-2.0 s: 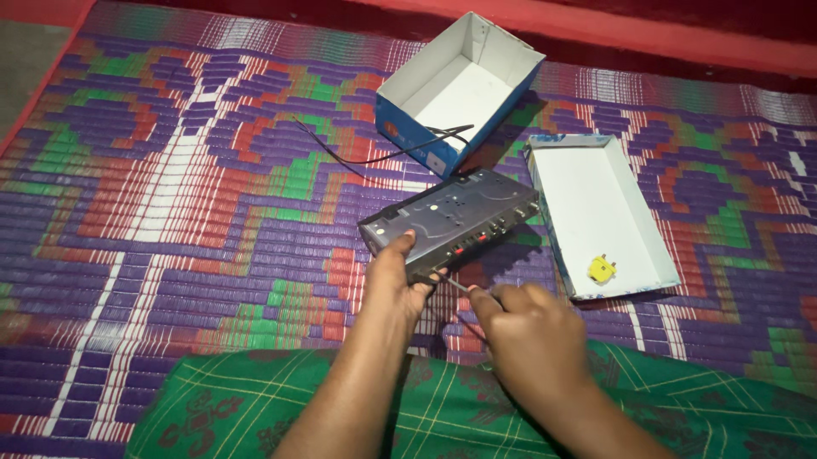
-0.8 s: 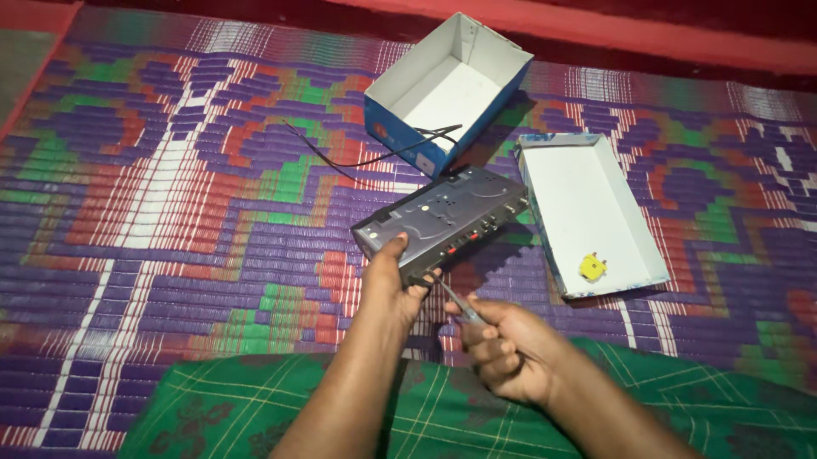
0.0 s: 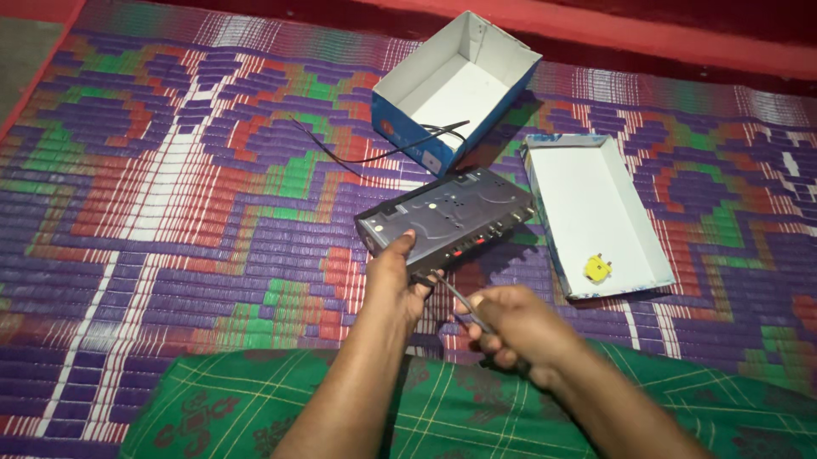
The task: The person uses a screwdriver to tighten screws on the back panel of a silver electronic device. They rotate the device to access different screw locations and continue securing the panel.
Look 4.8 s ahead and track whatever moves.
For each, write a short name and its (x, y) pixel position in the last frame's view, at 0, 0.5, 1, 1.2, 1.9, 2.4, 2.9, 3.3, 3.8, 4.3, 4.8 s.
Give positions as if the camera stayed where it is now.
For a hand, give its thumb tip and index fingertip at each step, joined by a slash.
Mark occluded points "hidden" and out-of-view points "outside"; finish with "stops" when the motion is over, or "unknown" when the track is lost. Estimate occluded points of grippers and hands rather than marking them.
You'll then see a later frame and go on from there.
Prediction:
silver set-top box: (444, 221) (446, 220) (446, 219) (447, 217) (448, 222) (451, 222) (462, 228) (461, 229) (465, 229) (460, 236) (451, 233)
screwdriver: (479, 317) (479, 319) (477, 303) (486, 293) (498, 277) (514, 252) (561, 210) (562, 225) (567, 234) (566, 239) (562, 240)
left hand: (411, 231)/(419, 233) (413, 229)/(419, 230) (409, 230)/(419, 232) (403, 230)/(414, 232) (412, 229)/(417, 237) (418, 240)/(404, 229) (408, 258)/(390, 230) (402, 263)/(385, 227) (375, 243)/(383, 200) (378, 245)/(379, 192) (358, 257)/(351, 204)
right hand: (476, 306)/(464, 316) (486, 285)/(475, 301) (477, 327)/(474, 305) (492, 311)/(492, 285) (506, 290)/(504, 265) (512, 264)/(512, 238) (553, 226)/(547, 211) (559, 221)/(551, 220) (564, 217)/(549, 220) (550, 232)/(549, 231) (544, 236)/(548, 235)

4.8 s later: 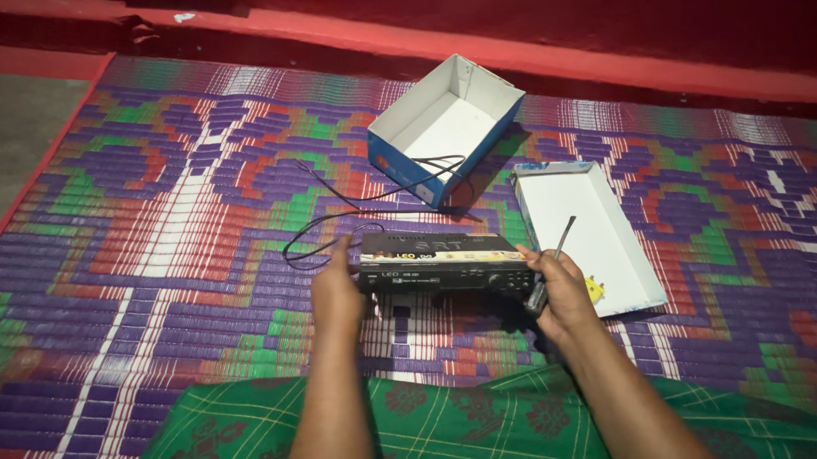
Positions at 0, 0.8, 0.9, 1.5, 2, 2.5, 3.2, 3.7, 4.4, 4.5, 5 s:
silver set-top box: (444, 261) (437, 267) (435, 273) (427, 272) (429, 274) (430, 277) (426, 289) (429, 288) stops
screwdriver: (551, 264) (539, 272) (534, 278) (513, 270) (512, 261) (508, 262) (470, 276) (467, 277) (489, 255) (481, 250) (469, 255)
left hand: (356, 287)/(348, 236) (365, 260)/(361, 270) (368, 262)/(357, 268) (375, 264)/(355, 267) (377, 268)/(355, 278) (377, 272)/(357, 280) (379, 287)/(366, 269) (392, 270)/(380, 274) (408, 245)/(399, 229) (421, 256)/(411, 234) (438, 287)/(421, 244)
right hand: (534, 261)/(538, 259) (518, 280)/(527, 271) (516, 284)/(523, 277) (461, 320)/(496, 284) (478, 319)/(509, 291) (491, 320)/(512, 289) (481, 294)/(475, 272) (473, 294)/(474, 283) (497, 278)/(486, 248) (493, 281)/(478, 251) (482, 286)/(468, 263)

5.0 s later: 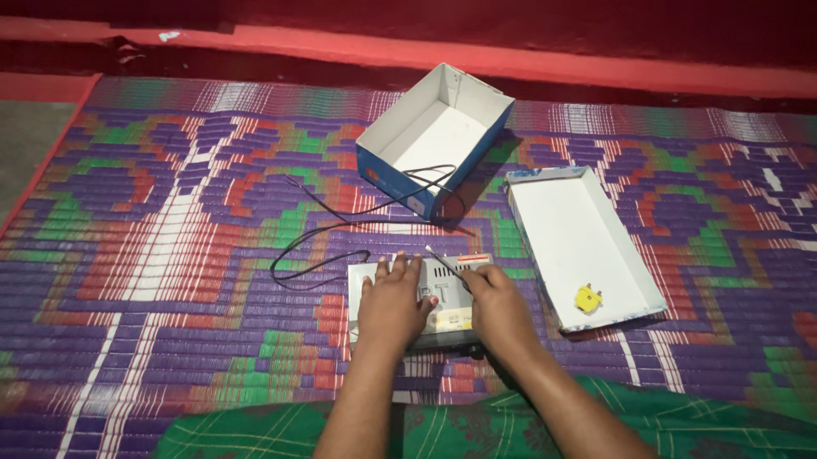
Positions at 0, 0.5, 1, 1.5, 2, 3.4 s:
black power cord: (346, 223) (346, 223) (346, 223) (346, 223) (345, 233) (383, 241)
left hand: (434, 301)/(415, 256) (441, 304)/(424, 250) (437, 286)/(414, 242) (434, 276)/(414, 245) (376, 238)/(384, 233) (386, 290)/(390, 292)
right hand: (478, 298)/(463, 275) (464, 301)/(460, 268) (447, 235)/(487, 173) (442, 235)/(451, 193) (421, 295)/(404, 284) (483, 189)/(465, 185)

